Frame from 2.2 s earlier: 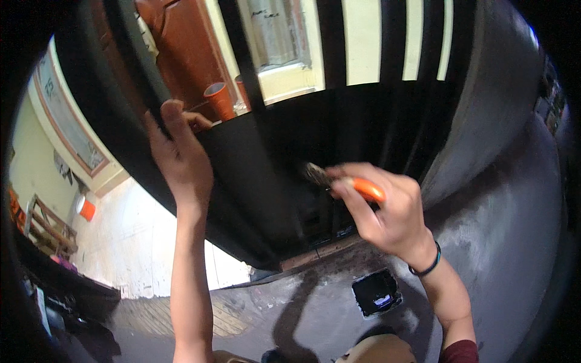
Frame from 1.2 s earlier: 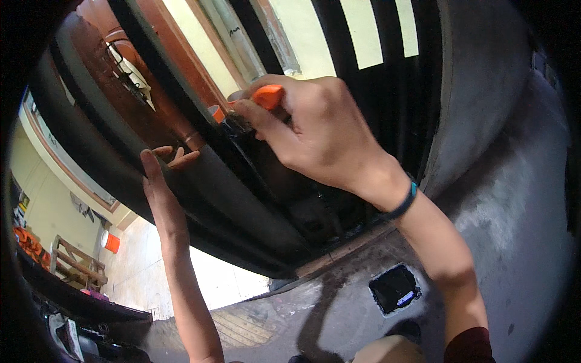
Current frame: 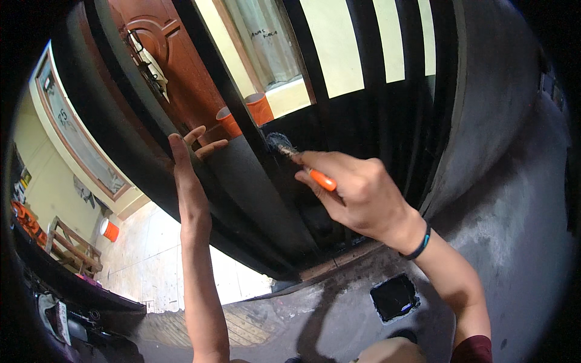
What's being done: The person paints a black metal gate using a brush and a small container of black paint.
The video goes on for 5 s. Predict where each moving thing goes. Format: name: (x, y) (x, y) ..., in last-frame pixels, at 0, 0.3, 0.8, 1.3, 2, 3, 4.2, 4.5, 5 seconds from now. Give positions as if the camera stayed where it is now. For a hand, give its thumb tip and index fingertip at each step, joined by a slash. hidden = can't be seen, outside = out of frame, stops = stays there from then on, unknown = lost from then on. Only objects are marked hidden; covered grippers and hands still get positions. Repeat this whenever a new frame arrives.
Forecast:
paintbrush with orange handle: (301, 162) (292, 147) (341, 202) (308, 187) (318, 228) (329, 228) (346, 253) (342, 259) (337, 256)
left hand: (173, 137)/(200, 131) (174, 136)/(201, 131) (172, 142)/(209, 132) (182, 137)/(204, 134) (176, 135)/(212, 139) (182, 135)/(200, 128) (159, 145)/(190, 130) (160, 145)/(187, 127) (164, 142)/(194, 129)
right hand: (302, 175)/(298, 155) (295, 155)/(293, 142) (346, 214)/(344, 201) (306, 196)/(303, 182) (315, 242)/(316, 230) (334, 253)/(327, 237) (345, 264)/(344, 252) (344, 268)/(340, 258) (346, 265)/(338, 254)

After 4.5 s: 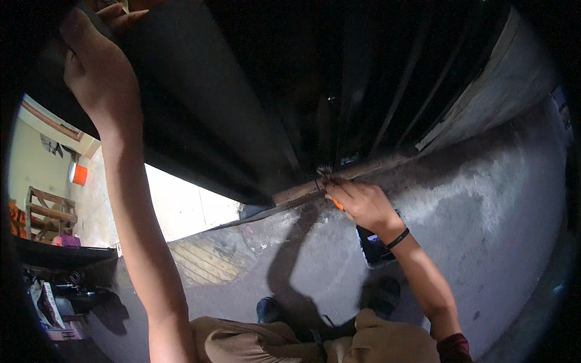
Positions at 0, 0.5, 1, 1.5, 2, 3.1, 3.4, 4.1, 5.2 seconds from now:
paintbrush with orange handle: (330, 184) (324, 179) (317, 162) (327, 187) (318, 166) (434, 253) (441, 247) (408, 242) (405, 242)
right hand: (331, 196)/(327, 183) (334, 192)/(325, 177) (325, 181)/(322, 164) (326, 195)/(328, 182) (322, 189)/(326, 171) (461, 246)/(445, 247) (452, 250)/(446, 245) (410, 244)/(411, 243) (406, 247)/(407, 243)

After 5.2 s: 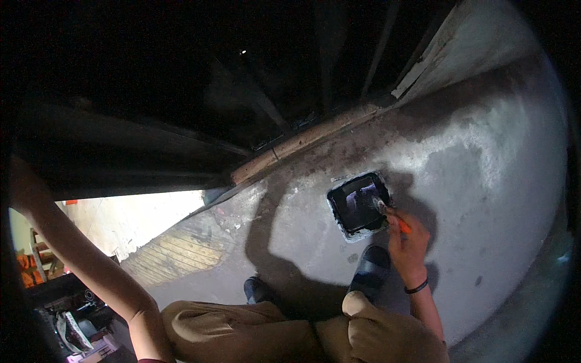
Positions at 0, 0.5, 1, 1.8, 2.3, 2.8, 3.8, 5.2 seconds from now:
paintbrush with orange handle: (387, 211) (396, 214) (406, 213) (411, 208) (416, 204) (409, 213) (388, 221) (32, 208)
right hand: (388, 218)/(390, 213) (412, 211)/(402, 212) (426, 207)/(413, 208) (436, 208)/(423, 206) (430, 196)/(423, 194) (423, 211)/(417, 208) (392, 225)/(391, 217) (43, 209)/(29, 210)

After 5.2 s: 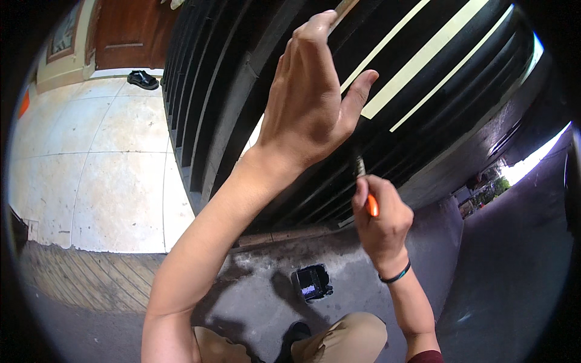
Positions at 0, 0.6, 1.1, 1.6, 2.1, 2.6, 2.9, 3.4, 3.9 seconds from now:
paintbrush with orange handle: (364, 179) (317, 203) (314, 208) (336, 184) (333, 186) (314, 213) (320, 204) (295, 219) (270, 250)
left hand: (369, 72)/(340, 20) (331, 72)/(343, 13) (331, 64)/(351, 13) (340, 66)/(356, 15) (340, 65)/(355, 16) (337, 54)/(353, 14) (327, 56)/(353, 15) (330, 56)/(356, 12) (330, 52)/(356, 11)
right hand: (358, 183)/(365, 178) (316, 212)/(320, 204) (317, 210)/(315, 211) (334, 193)/(331, 191) (329, 195)/(327, 192) (314, 225)/(309, 219) (315, 203)/(319, 199) (289, 216)/(294, 218) (266, 239)/(276, 243)

